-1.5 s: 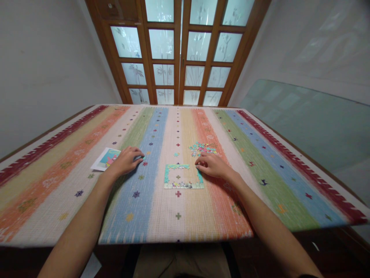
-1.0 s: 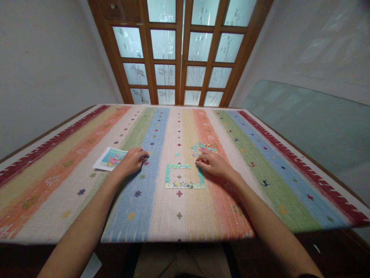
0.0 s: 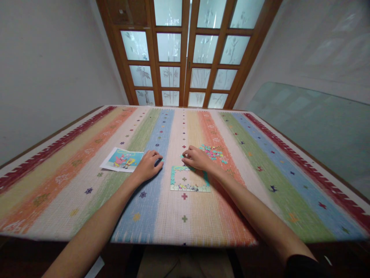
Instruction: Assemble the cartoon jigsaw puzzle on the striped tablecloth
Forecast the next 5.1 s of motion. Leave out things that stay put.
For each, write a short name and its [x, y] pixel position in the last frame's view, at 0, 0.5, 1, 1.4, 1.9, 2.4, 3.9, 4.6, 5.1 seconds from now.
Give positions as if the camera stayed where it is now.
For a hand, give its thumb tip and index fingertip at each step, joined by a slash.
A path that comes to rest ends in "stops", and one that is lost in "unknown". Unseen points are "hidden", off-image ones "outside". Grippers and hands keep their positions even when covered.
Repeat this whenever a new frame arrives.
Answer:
teal jigsaw piece: [183, 157] [182, 158] [182, 159] [183, 160] [192, 159] [198, 166] [197, 168] hidden hidden
left hand: [162, 162]/[163, 160] [163, 163]/[163, 161] [163, 163]/[162, 161] [163, 163]/[163, 161] [162, 161]/[164, 161] [163, 161]/[164, 161] [164, 164]/[165, 161] [175, 165]/[176, 161] [185, 173]/[186, 167]
right hand: [183, 159]/[183, 158] [184, 159]/[184, 159] [183, 160]/[183, 160] [185, 160]/[183, 159] [195, 158]/[194, 160] [199, 168]/[198, 170] [199, 168]/[197, 171] [194, 167]/[192, 165] [189, 173]/[186, 170]

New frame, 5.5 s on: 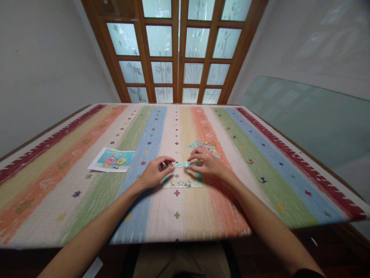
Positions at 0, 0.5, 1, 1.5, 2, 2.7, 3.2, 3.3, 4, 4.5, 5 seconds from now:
left hand: [174, 167]/[175, 163] [168, 167]/[169, 167] [167, 168]/[170, 167] [167, 168]/[169, 168] [167, 168]/[169, 168] [167, 168]/[170, 168] [168, 168]/[172, 168] [168, 168]/[171, 168] [165, 190]/[170, 161] [165, 188]/[170, 159] [164, 187]/[168, 159]
right hand: [189, 167]/[188, 166] [196, 168]/[195, 167] [194, 168]/[193, 167] [194, 168]/[193, 167] [194, 169]/[194, 168] [196, 165]/[195, 167] [198, 163]/[194, 167] [198, 163]/[195, 166] [201, 184]/[193, 161] [203, 190]/[195, 164] [202, 189]/[195, 164]

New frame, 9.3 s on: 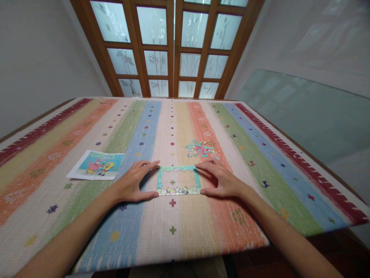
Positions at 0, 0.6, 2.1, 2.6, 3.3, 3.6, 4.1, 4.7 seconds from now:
left hand: [156, 193]/[161, 161] [156, 193]/[159, 162] [160, 191]/[165, 165] [167, 191]/[170, 166] [173, 191]/[176, 164] [174, 190]/[176, 165] [166, 195]/[168, 163] [159, 195]/[164, 162]
right hand: [202, 192]/[194, 168] [201, 192]/[194, 167] [197, 189]/[190, 168] [190, 192]/[183, 170] [187, 192]/[182, 172] [187, 193]/[181, 172] [195, 192]/[188, 169] [199, 195]/[190, 169]

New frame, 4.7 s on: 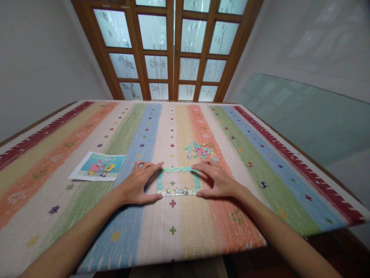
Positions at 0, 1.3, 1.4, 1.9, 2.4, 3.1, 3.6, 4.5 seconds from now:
left hand: [160, 196]/[164, 164] [160, 196]/[164, 164] [160, 196]/[165, 164] [161, 188]/[163, 164] [153, 174]/[160, 167] [154, 174]/[160, 164] unknown
right hand: [199, 196]/[190, 170] [200, 196]/[191, 170] [200, 196]/[192, 171] [198, 170]/[196, 164] [194, 156]/[193, 157] [194, 154]/[191, 154] [194, 154]/[193, 156] [194, 155]/[194, 156]

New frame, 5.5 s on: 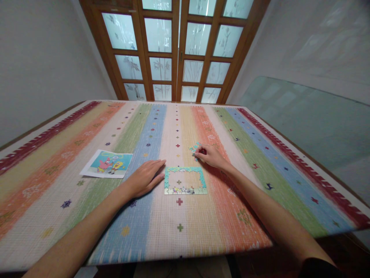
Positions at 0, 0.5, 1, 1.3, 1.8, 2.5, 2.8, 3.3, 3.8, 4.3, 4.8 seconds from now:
white patterned jigsaw piece: [194, 154] [189, 162] [183, 171] stops
left hand: [163, 176]/[167, 164] [164, 176]/[167, 164] [163, 176]/[167, 164] [164, 176]/[167, 164] [168, 180]/[174, 168] [178, 190]/[184, 175] [178, 190]/[185, 176] [178, 190]/[185, 178] stops
right hand: [197, 155]/[197, 157] [192, 160]/[190, 163] [185, 172]/[184, 171] [185, 171]/[185, 171] [185, 171]/[184, 171] [184, 174]/[184, 174] [184, 174]/[184, 175] [186, 175]/[184, 175] [185, 175]/[184, 177] [185, 175]/[185, 174] [185, 175]/[183, 177]

